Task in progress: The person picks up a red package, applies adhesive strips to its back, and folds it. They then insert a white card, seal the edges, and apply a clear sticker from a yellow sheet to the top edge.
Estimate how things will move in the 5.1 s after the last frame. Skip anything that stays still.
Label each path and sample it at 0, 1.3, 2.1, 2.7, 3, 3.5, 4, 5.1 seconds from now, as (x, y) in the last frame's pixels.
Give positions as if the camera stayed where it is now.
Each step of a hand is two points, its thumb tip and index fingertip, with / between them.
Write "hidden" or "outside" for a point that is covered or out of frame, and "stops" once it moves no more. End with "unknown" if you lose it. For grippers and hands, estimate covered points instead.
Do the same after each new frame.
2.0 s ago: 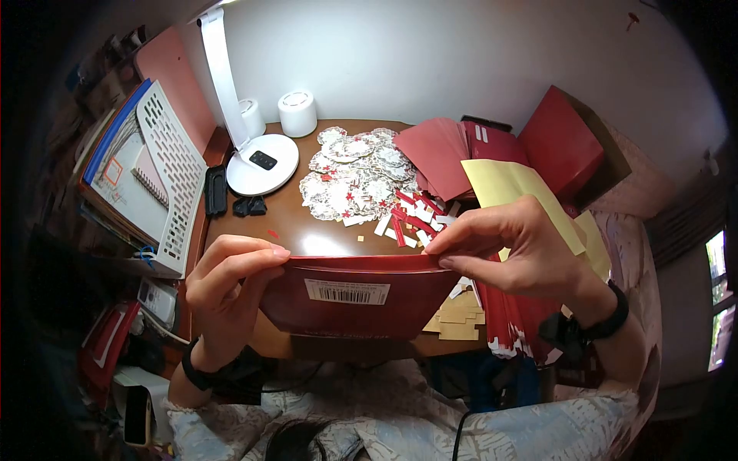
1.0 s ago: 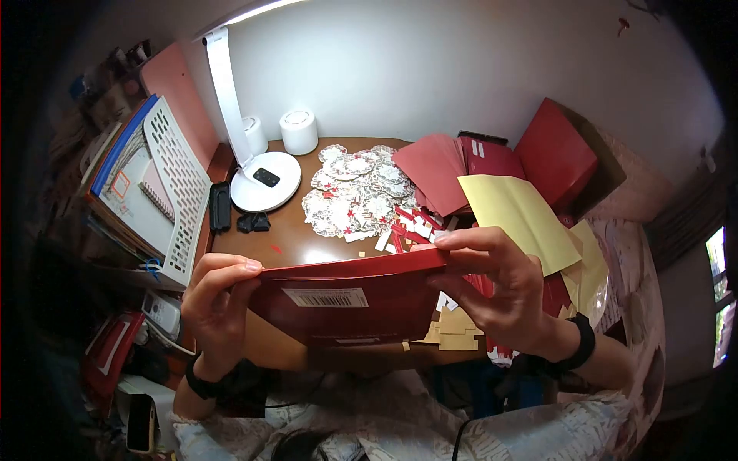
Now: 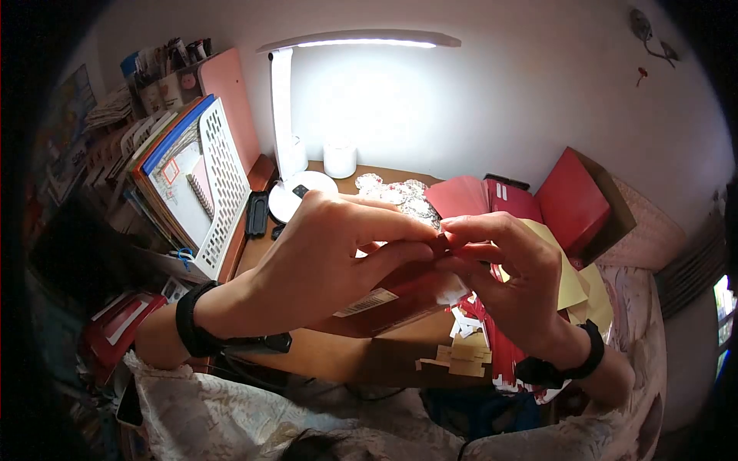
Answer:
red money wallet package: (386, 294) (401, 291) (384, 290) (373, 305) (365, 307) (368, 308) (371, 312) (357, 304)
left hand: (418, 253)/(435, 236) (410, 257)/(423, 237) (354, 280)/(367, 242) (358, 300)/(364, 283) (360, 288)/(370, 269) (354, 286)/(373, 272) (340, 308)/(354, 286) (332, 293)/(328, 264)
right hand: (445, 259)/(445, 224) (442, 264)/(434, 230) (468, 260)/(472, 240) (460, 293)/(462, 281) (457, 298)/(461, 290) (460, 293)/(462, 286) (461, 295)/(457, 283) (375, 287)/(361, 271)

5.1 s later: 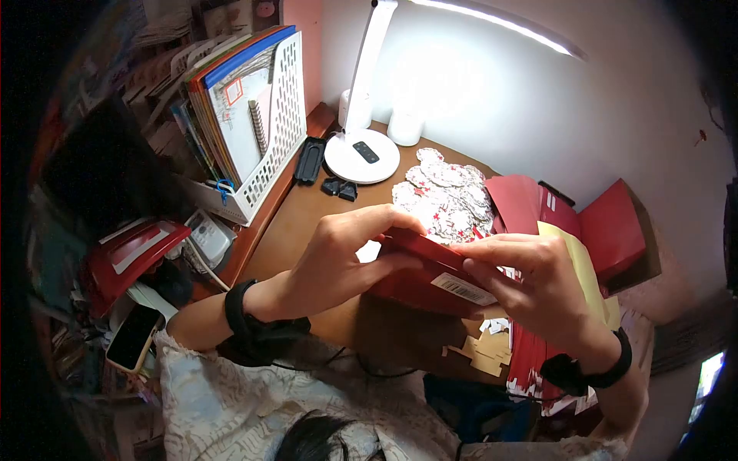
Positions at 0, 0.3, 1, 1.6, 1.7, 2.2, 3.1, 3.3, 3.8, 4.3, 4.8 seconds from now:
red money wallet package: (441, 280) (434, 279) (434, 281) (434, 284) (432, 284) (433, 284) (425, 288) (427, 287) (437, 280) stops
left hand: (410, 263)/(418, 231) (409, 261)/(421, 228) (415, 268)/(429, 226) (411, 271)/(425, 228) (412, 273)/(426, 229) (413, 273)/(429, 225) (419, 273)/(404, 250) (416, 276)/(402, 256) (415, 284)/(407, 254) (411, 281)/(409, 259) (407, 275)/(406, 247)
right hand: (467, 266)/(455, 246) (466, 256)/(435, 233) (451, 248)/(451, 248) (452, 247)/(444, 243) (444, 249)/(443, 244) (439, 249)/(436, 240) (455, 285)/(433, 251) (455, 285)/(441, 252) (471, 295)/(459, 264) (467, 287)/(462, 274) (464, 295)/(462, 270)

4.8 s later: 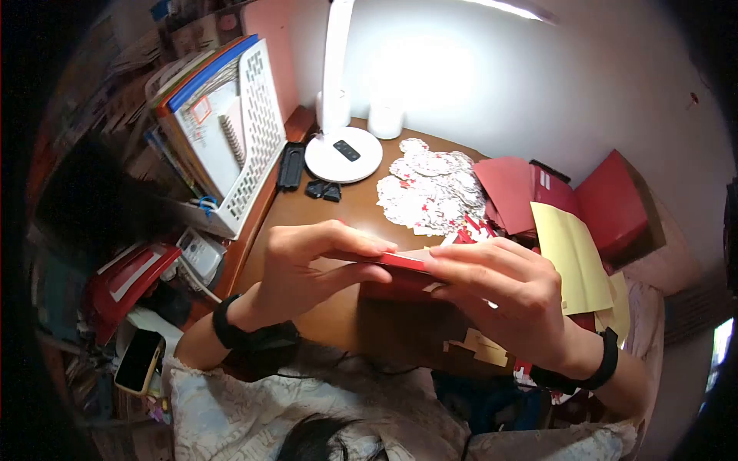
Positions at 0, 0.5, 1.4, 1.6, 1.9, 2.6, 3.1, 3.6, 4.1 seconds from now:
red money wallet package: (417, 280) (420, 277) (455, 274) (450, 272) (462, 271) (481, 267) (408, 274) stops
left hand: (383, 277)/(378, 247) (362, 264)/(359, 227) (393, 270)/(425, 249) (379, 262)/(406, 241) (428, 283)/(456, 255) (444, 281)/(468, 260) (382, 276)/(394, 254) (391, 286)/(407, 261) (392, 275)/(395, 263)
right hand: (447, 292)/(439, 267) (477, 294)/(469, 271) (496, 299)/(502, 275) (504, 298)/(525, 265) (500, 287)/(506, 268) (496, 285)/(497, 268) (490, 302)/(502, 278) (473, 314)/(469, 284) (467, 305)/(463, 283)

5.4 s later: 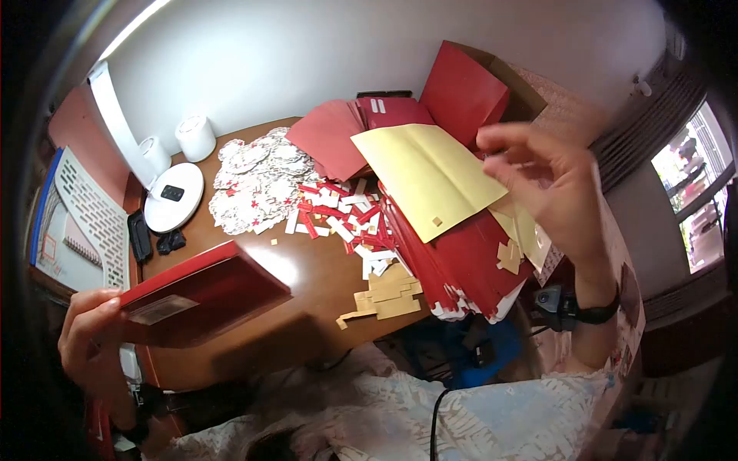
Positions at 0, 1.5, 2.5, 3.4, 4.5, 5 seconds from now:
red money wallet package: (202, 300) (210, 298) (210, 298) (210, 315) (204, 335) (209, 333)
clear round sticker: (435, 214) (457, 216) (462, 218) (395, 306) (265, 353) (268, 355)
small tan paper tab: (437, 221) hidden (465, 222) (406, 333) (270, 365) (272, 366)
left hand: (120, 315)/(113, 304) (122, 316)/(121, 304) (121, 318)/(122, 301) (187, 336)/(188, 317) (196, 372)/(197, 347) (208, 371)/(203, 349)
right hand: (490, 168)/(481, 139) (461, 213)/(460, 213) (469, 214)/(465, 212) (419, 322)/(391, 331) (256, 384)/(236, 379) (256, 382)/(242, 382)

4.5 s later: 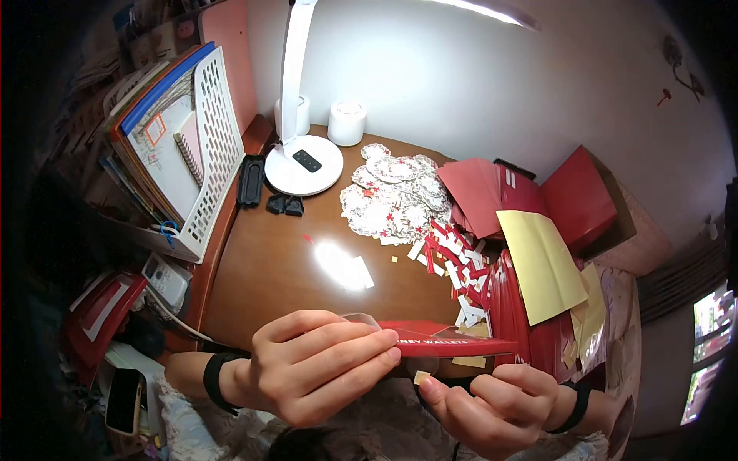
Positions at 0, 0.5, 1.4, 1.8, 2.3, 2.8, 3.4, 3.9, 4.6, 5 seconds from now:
red money wallet package: (404, 339) (406, 338) (407, 341) (408, 343) (411, 345) (414, 347) (416, 343) hidden hidden (418, 342)
left hand: (368, 368)/(387, 347) (379, 370)/(394, 350) (380, 369)/(414, 353) (380, 371)/(412, 354) unknown
right hand: (440, 393)/(431, 386) (438, 391)/(436, 389) (434, 390)/(435, 390) (425, 385)/(435, 397) (426, 396)/(427, 406) (441, 391)/(443, 395) (437, 390)/(440, 375) (446, 381)/(439, 369) (449, 394)/(435, 379) (446, 388)/(434, 380)

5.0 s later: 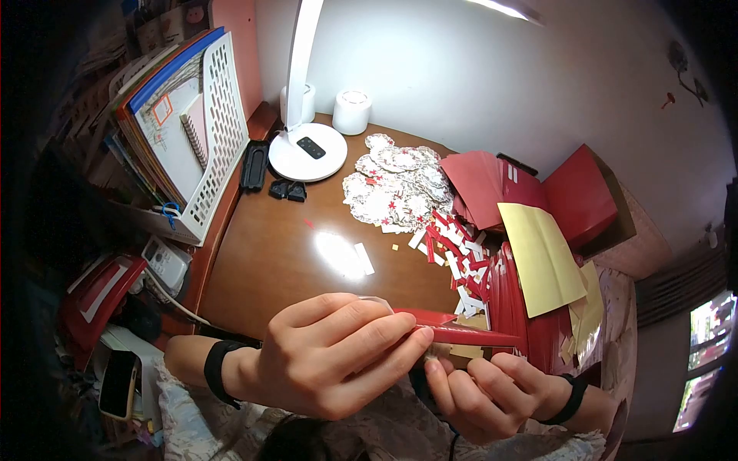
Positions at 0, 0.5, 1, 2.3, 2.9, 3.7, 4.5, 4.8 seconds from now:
red money wallet package: (420, 322) (421, 322) (422, 323) (454, 272) (458, 254) (452, 243) (450, 258) (449, 270)
clear round sticker: (437, 350) (438, 349) (438, 350) (463, 300) (468, 282) (460, 259) (429, 273) (434, 286)
small tan paper tab: (430, 358) (431, 356) (432, 357) (458, 309) (464, 291) (438, 323) (531, 292) (546, 285)
left hand: (390, 355)/(427, 331) (392, 357)/(427, 331) (394, 360)/(429, 334) (418, 303)/(451, 275) (425, 288)/(454, 257) (411, 276)/(438, 247) (392, 265)/(423, 243) (392, 279)/(413, 255)
right hand: (446, 372)/(434, 363) (450, 379)/(432, 360) (454, 380)/(433, 360) (475, 340)/(470, 334) (481, 297)/(464, 300) (464, 336)/(445, 330) (542, 296)/(543, 292) (544, 294)/(542, 286)

